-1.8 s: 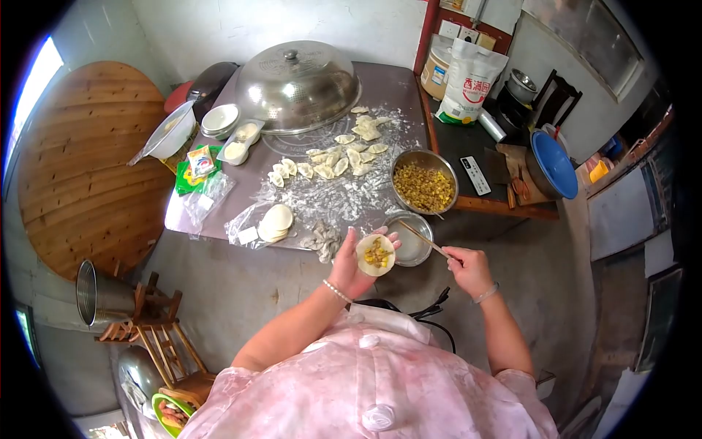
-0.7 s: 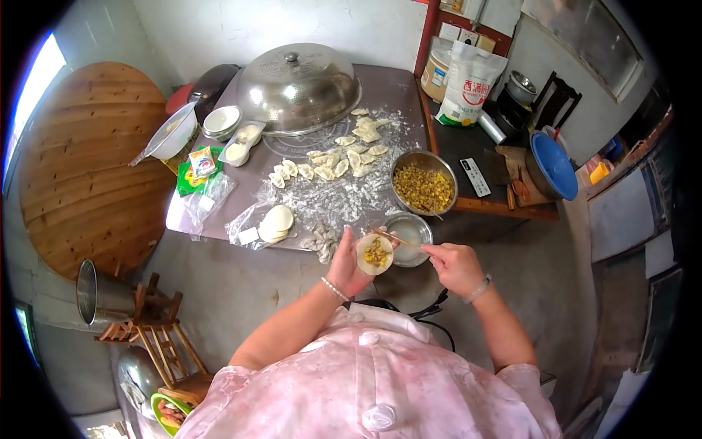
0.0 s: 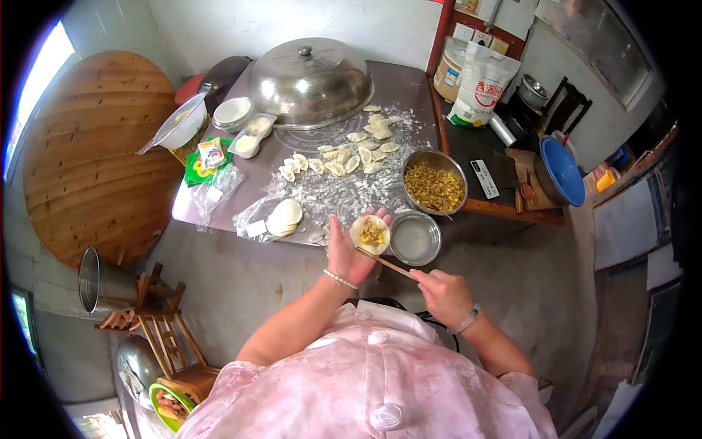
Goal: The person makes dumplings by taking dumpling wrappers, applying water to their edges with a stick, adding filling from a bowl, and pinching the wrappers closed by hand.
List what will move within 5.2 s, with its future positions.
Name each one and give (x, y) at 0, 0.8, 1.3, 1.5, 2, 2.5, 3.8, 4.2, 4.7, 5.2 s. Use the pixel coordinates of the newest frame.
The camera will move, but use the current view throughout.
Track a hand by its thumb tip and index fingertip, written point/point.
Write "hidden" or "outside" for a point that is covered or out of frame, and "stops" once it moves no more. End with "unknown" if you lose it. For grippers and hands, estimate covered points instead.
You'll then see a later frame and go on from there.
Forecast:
wooden stick: (388, 264) (411, 265) (415, 263) (419, 264) (410, 228) (422, 218) (427, 223) stops
dumpling wrapper with filling: (370, 235) (370, 238) (371, 241) (370, 241) (367, 245) (374, 244) (396, 266) (398, 269) (402, 268) (407, 265)
right hand: (423, 285)/(414, 273) (444, 278)/(436, 268) (447, 277)/(439, 267) (451, 277)/(442, 267) (425, 241)/(423, 235) (433, 230)/(433, 222) (415, 259)/(419, 256) (415, 260)/(417, 259) (423, 265)/(426, 256) (421, 274)/(433, 251)

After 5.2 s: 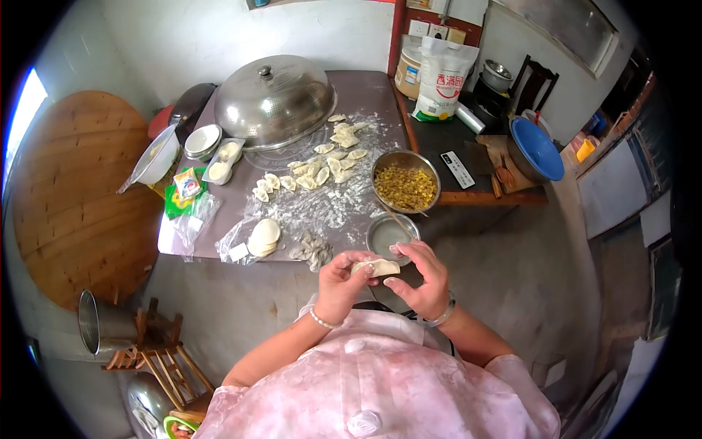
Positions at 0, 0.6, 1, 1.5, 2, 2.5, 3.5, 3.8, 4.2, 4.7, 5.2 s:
dumpling wrapper with filling: (376, 268) (377, 274) (379, 277) (384, 279) (381, 278) (386, 286) (388, 275) (395, 277) (393, 273) (391, 273) (385, 276)
left hand: (369, 267)/(368, 261) (376, 273)/(377, 264) (382, 276)/(381, 272) (385, 283)/(384, 267) (382, 277)/(382, 269) (390, 288)/(390, 277) (378, 273)/(379, 266) (383, 278)/(381, 272) (382, 278)/(381, 267) (380, 278)/(379, 265) (375, 275)/(375, 272)
right hand: (391, 275)/(400, 251) (394, 273)/(397, 269) (394, 278)/(395, 274) (403, 275)/(403, 271) (400, 275)/(402, 272) (402, 281)/(400, 274) (394, 275)/(397, 270) (392, 277)/(393, 268) (394, 270)/(396, 254) (393, 271)/(391, 267) (387, 276)/(388, 271)

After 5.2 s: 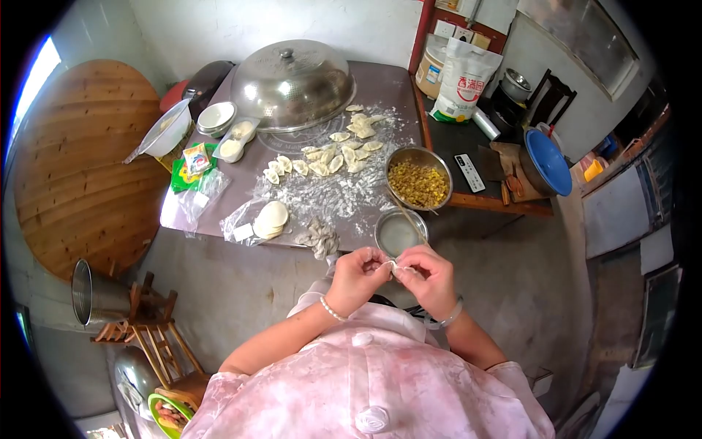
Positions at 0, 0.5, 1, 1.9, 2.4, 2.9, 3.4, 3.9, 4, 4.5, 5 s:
dumpling wrapper with filling: (399, 269) (402, 268) (391, 267) (367, 239) (339, 221) (293, 182) stops
left hand: (387, 267)/(387, 264) (388, 271)/(389, 267) (375, 254)/(376, 251) (364, 248)/(363, 240) (335, 222)/(337, 221) (293, 184)/(294, 186) (303, 194)/(304, 195) (275, 231)/(270, 221) (270, 227)/(269, 214) (269, 225)/(271, 217) (270, 222)/(271, 220)
right hand: (400, 269)/(402, 264) (401, 266)/(401, 258) (392, 268)/(384, 255) (368, 239)/(363, 233) (366, 240)/(362, 232) (384, 246)/(380, 243) (390, 247)/(387, 245) (391, 242)/(390, 246) (391, 245)/(389, 248) stops

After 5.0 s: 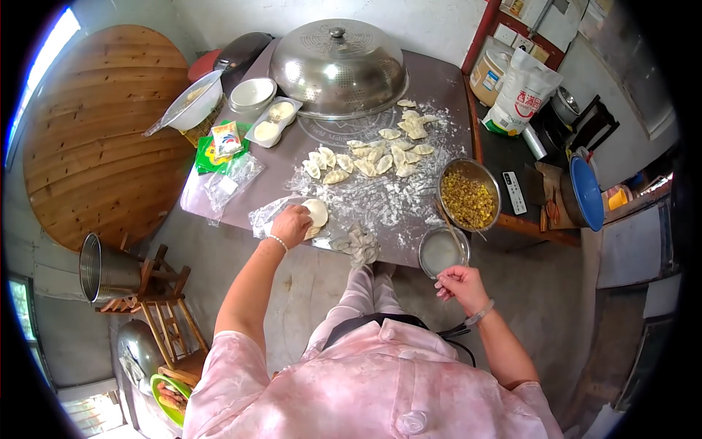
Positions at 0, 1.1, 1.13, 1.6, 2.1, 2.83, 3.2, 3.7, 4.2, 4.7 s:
round dumpling wrapper: (314, 212) (395, 256) (396, 256) (407, 252) (421, 260) (422, 260) (392, 264) (370, 270) (379, 274) (384, 276)
round dumpling wrapper: hidden (390, 253) (390, 253) (385, 251) (322, 217) (306, 217) stops
metal spoon: (478, 230) (478, 230) (478, 230) (478, 230) (478, 230) (478, 230) (478, 230) (478, 230) (479, 226) (488, 211)
left hand: (308, 224)/(309, 222) (385, 252)/(387, 250) (385, 252)/(388, 251) (374, 248)/(378, 246) (304, 212)/(313, 210) (323, 230)/(328, 227) (364, 235)/(402, 233) (352, 247)/(376, 245) (361, 250)/(387, 253) (359, 252)/(390, 255)
right hand: (442, 277)/(438, 277) (394, 271)/(395, 250) (394, 270)/(395, 250) (419, 249)/(411, 249) (435, 252)/(427, 252) (434, 250)/(427, 250) (411, 280)/(409, 272) (490, 244)/(503, 225) (484, 237)/(484, 239) (502, 221)/(501, 223)

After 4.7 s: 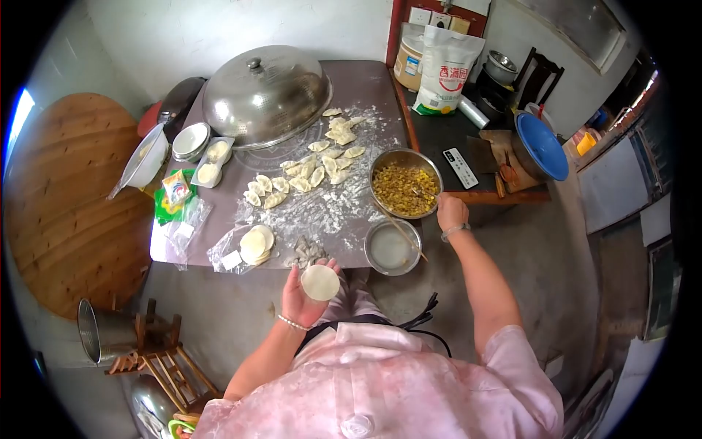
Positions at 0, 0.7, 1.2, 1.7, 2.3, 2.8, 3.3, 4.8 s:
round dumpling wrapper: (320, 282) (320, 283) (320, 283) (321, 282) (330, 277) (339, 234) (344, 227) (348, 233)
metal spoon: (426, 194) (413, 206) (402, 205) (408, 206) (420, 207) (408, 201) (369, 233) (382, 231)
left hand: (293, 264)/(324, 261) (296, 265)/(326, 261) (295, 264)/(327, 260) (294, 263)/(326, 259) (302, 257)/(335, 254) (306, 220)/(340, 211) (315, 212)/(346, 204) (323, 216)/(354, 211)
right hand: (442, 200)/(442, 202) (419, 212)/(419, 216) (411, 206)/(407, 210) (421, 207)/(418, 211) (433, 209)/(430, 213) (427, 208)/(424, 212) (393, 248)/(391, 240) (404, 241)/(398, 240)

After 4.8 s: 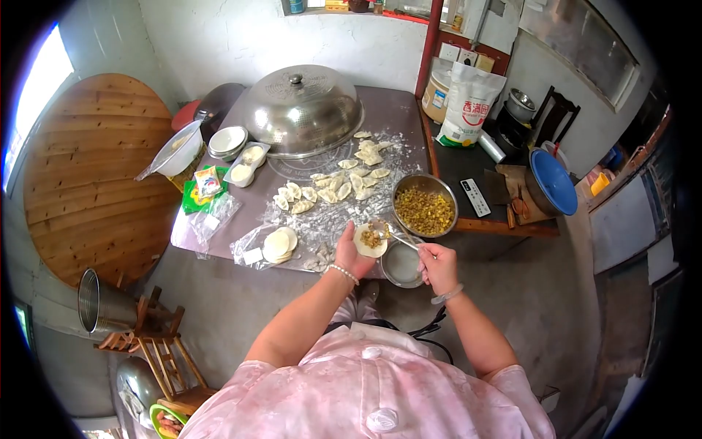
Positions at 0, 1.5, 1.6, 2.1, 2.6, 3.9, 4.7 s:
wooden stick: (411, 240) (411, 240) (411, 240) (411, 240) (418, 249) (427, 266) (389, 280)
round dumpling wrapper: (371, 239) (368, 267) (370, 272) (369, 282) (348, 281) (349, 280) (354, 277)
metal spoon: (401, 239) (436, 234) stops
left hand: (351, 221)/(378, 221) (344, 245)/(377, 241) (346, 248)/(381, 244) (345, 256)/(381, 253) (322, 260)/(354, 255) (323, 259)/(356, 254) (326, 257)/(364, 251)
right hand: (420, 249)/(415, 249) (399, 290)/(393, 285) (396, 295)/(389, 289) (393, 302)/(388, 297) (439, 264)/(445, 261) (445, 279)/(437, 273) (424, 301)/(416, 289)

